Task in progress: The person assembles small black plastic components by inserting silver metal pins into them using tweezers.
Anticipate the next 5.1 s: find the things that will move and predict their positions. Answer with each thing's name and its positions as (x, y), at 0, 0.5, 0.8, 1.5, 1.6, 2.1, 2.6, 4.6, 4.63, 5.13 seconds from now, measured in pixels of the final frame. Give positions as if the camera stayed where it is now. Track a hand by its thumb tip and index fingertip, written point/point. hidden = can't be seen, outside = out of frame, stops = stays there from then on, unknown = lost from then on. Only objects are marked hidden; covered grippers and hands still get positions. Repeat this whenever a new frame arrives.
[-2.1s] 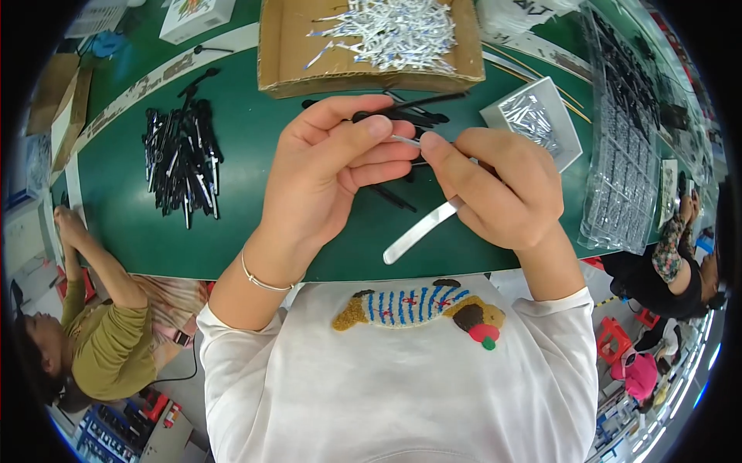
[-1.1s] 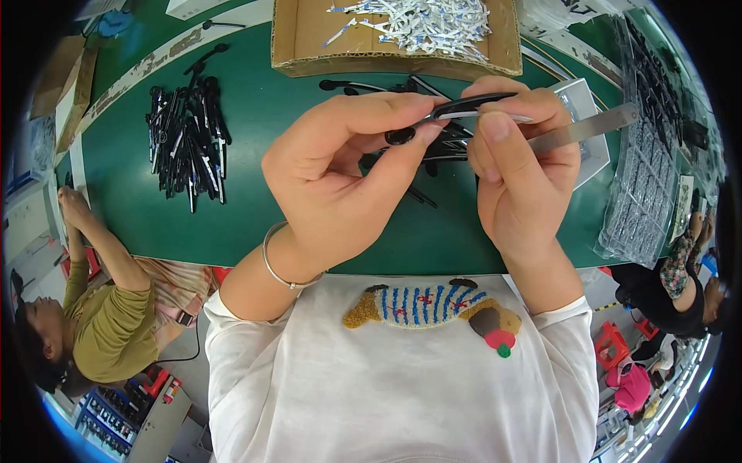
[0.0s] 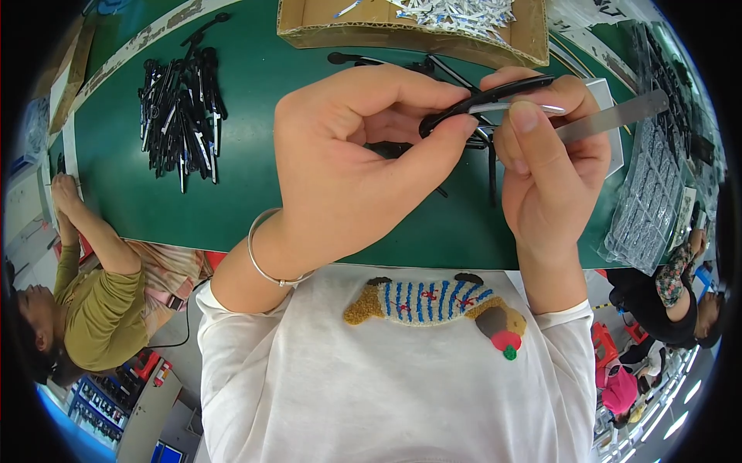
metal tweezers: (586, 126) (584, 128) (586, 119) (612, 140) (611, 138) (614, 146) (617, 175) (588, 141) (587, 141) (597, 144)
black plastic arm: (481, 98) (477, 99) (492, 92) (497, 126) (493, 125) (494, 128) (499, 136) (487, 156) stops
thin silver metal pin: (510, 105) (507, 98) (500, 92) (508, 125) (505, 124) hidden hidden hidden hidden hidden
left hand: (449, 125)/(454, 91) (452, 125)/(454, 93) (455, 124)/(454, 108) (453, 153)/(465, 122) (454, 152)/(463, 123) (442, 155)/(456, 131) (454, 165)/(467, 137) (463, 178)/(459, 163) (462, 179)/(459, 163) (463, 186)/(457, 166)
right hand: (521, 114)/(529, 101) (513, 108)/(524, 106) (514, 108)/(529, 102) (537, 124)/(545, 98) (536, 124)/(547, 100) (533, 120)/(548, 109) (536, 137)/(572, 98) (523, 144)/(511, 131) (522, 144)/(511, 131) (535, 146)/(508, 124)

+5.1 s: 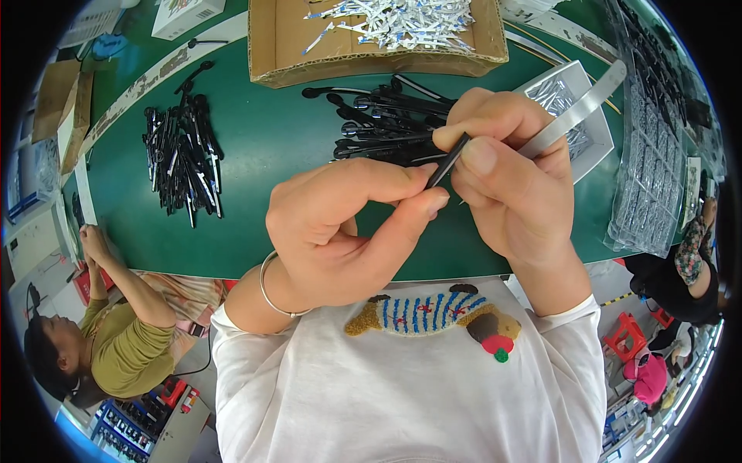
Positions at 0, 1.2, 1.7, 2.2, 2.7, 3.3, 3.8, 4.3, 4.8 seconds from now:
metal tweezers: (547, 135) (497, 253) (490, 254) (493, 252) (524, 236) (507, 252) (506, 183) (519, 115) (453, 177)
black plastic arm: (441, 171) (414, 177) (415, 183) (416, 177) (415, 185) (416, 171) (391, 169) (367, 144) (355, 158)
left hand: (429, 200)/(416, 184) (386, 188)/(401, 154) (385, 194)/(400, 163) (382, 181)/(399, 155) (392, 180)/(404, 160) (379, 166)/(403, 144) (376, 173)/(387, 149) (368, 166)/(367, 149) (377, 176)/(361, 147)
right hand: (479, 153)/(449, 137) (470, 227)/(475, 234) (469, 238)/(480, 245) (450, 231)/(478, 233) (492, 229)/(503, 227) (464, 213)/(464, 219) (438, 169)/(429, 143) (496, 153)/(489, 102) (479, 186)/(460, 166)

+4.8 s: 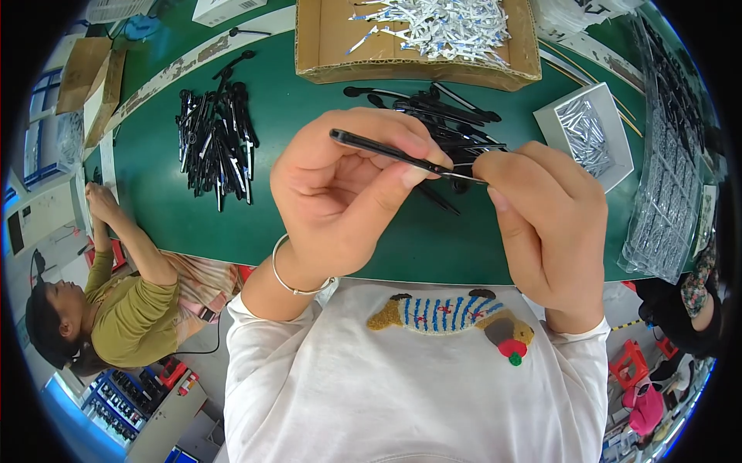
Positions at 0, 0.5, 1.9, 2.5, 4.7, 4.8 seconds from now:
metal tweezers: (485, 183) (480, 191) (526, 137) (550, 152) (684, 84) (686, 83)
black plastic arm: (400, 155) (402, 179) (427, 133) hidden hidden hidden
black plastic arm: (234, 64) (234, 64) (234, 64) (225, 39) (434, 128) (437, 126)
left hand: (418, 175)/(407, 146) (417, 190)/(403, 164) (416, 136)/(411, 120) (202, 28)/(211, 20) (396, 136)/(387, 105) (396, 134)/(388, 104)
right hand: (508, 194)/(493, 173) (505, 204)/(493, 179) (536, 145)/(525, 136) (527, 149)/(528, 131) (560, 99)/(564, 94) (557, 50)/(559, 39)

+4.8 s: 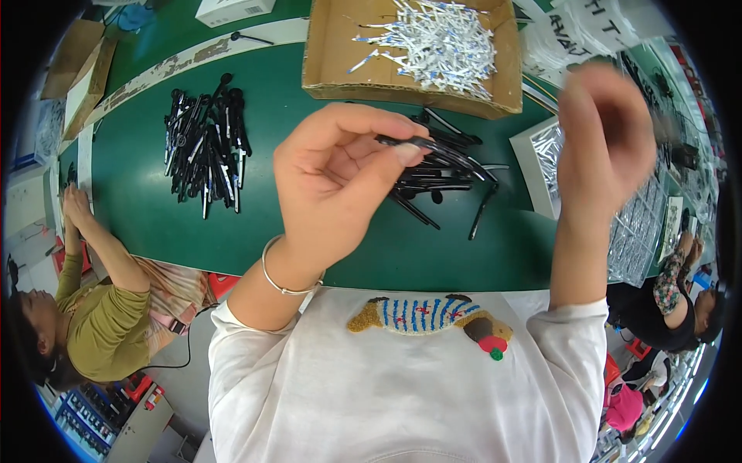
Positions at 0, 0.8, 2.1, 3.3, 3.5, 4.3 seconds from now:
metal tweezers: (649, 122) (596, 167) (547, 155) (529, 169) (539, 187) (549, 175)
black plastic arm: (438, 149) (461, 163) (442, 153) (437, 149) (440, 146) (456, 169)
thin silver metal pin: hidden hidden (462, 155) (447, 148) (449, 146) (465, 165)
left hand: (402, 154)/(401, 128) (423, 168)/(423, 151) (418, 167)/(414, 157) (414, 159)/(399, 149) (416, 148)/(407, 119) (433, 187)/(438, 169)
right hand: (545, 94)/(548, 85) (567, 169)/(569, 160) (489, 164)/(493, 158) (473, 153)/(490, 139) (481, 159)/(490, 133) (480, 173)/(497, 154)

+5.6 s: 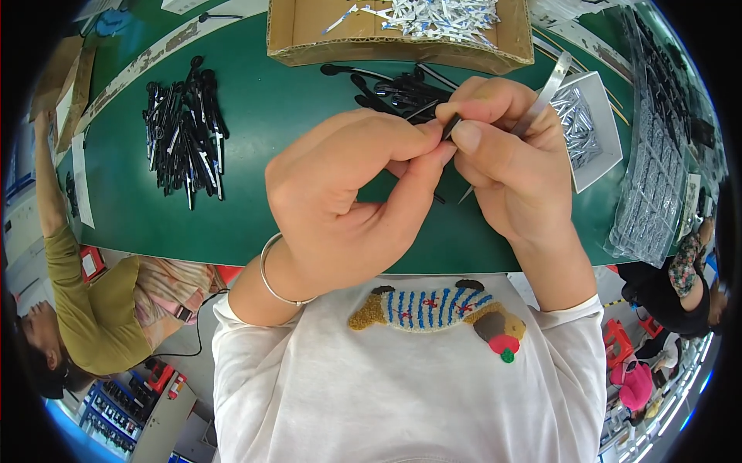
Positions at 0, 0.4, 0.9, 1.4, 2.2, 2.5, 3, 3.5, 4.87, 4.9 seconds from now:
metal tweezers: (522, 125) (557, 114) (547, 213) (527, 241) (539, 270) (608, 159) (555, 209) (483, 149) (477, 192) (475, 192)
black plastic arm: (449, 130) (425, 120) (438, 157) (447, 172) (440, 165) (438, 162) (439, 154) (394, 129) (374, 200) (373, 200)
left hand: (428, 148)/(428, 140) (416, 129)/(419, 108) (420, 166)/(422, 147) (419, 185)/(427, 160) (407, 164)/(430, 145) (414, 167)/(427, 143) (428, 163)/(439, 127) (402, 147)/(385, 105) (421, 212)/(370, 181) (420, 212)/(369, 182)
right hand: (454, 134)/(450, 114) (595, 75)/(519, 86) (537, 220)/(543, 201) (524, 273)/(529, 246) (498, 239)/(520, 228) (562, 156)/(549, 141) (467, 175)/(478, 146) (512, 161)/(490, 142) (499, 197)/(476, 155) (499, 196)/(473, 155)

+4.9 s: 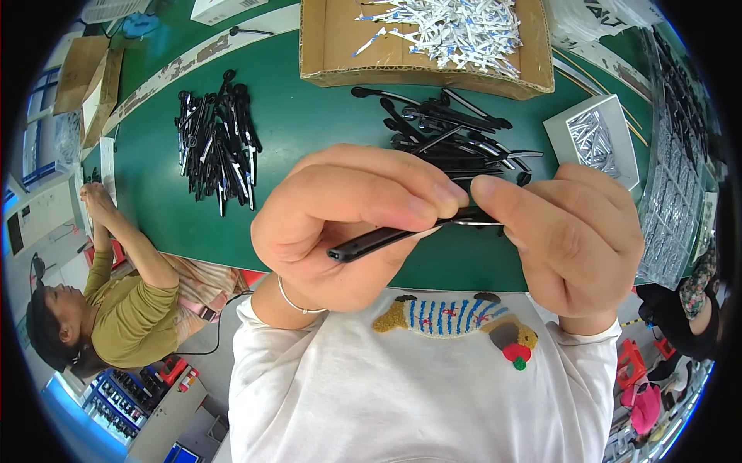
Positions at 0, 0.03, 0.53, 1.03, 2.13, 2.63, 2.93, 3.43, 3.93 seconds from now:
metal tweezers: (493, 223) (492, 223) (480, 226) (526, 223) (552, 168) (578, 205) (575, 204) (567, 160) (513, 275)
black plastic arm: hidden hidden hidden hidden hidden (504, 171) (500, 184) (477, 194) (460, 180)
left hand: (440, 242)/(397, 216) (440, 243)/(396, 217) (438, 257)/(399, 222) (440, 231)/(415, 215) (191, 49)/(195, 42) (460, 181)/(471, 133) (465, 185)/(475, 167) (452, 191)/(470, 176) (440, 188)/(451, 161)
right hand: (514, 226)/(493, 191) (514, 226)/(490, 190) (500, 229)/(482, 194) (524, 225)/(508, 183) (548, 162)/(540, 144) (517, 190)/(529, 161) (519, 196)/(523, 173) (506, 190)/(513, 173) (502, 195)/(504, 189)

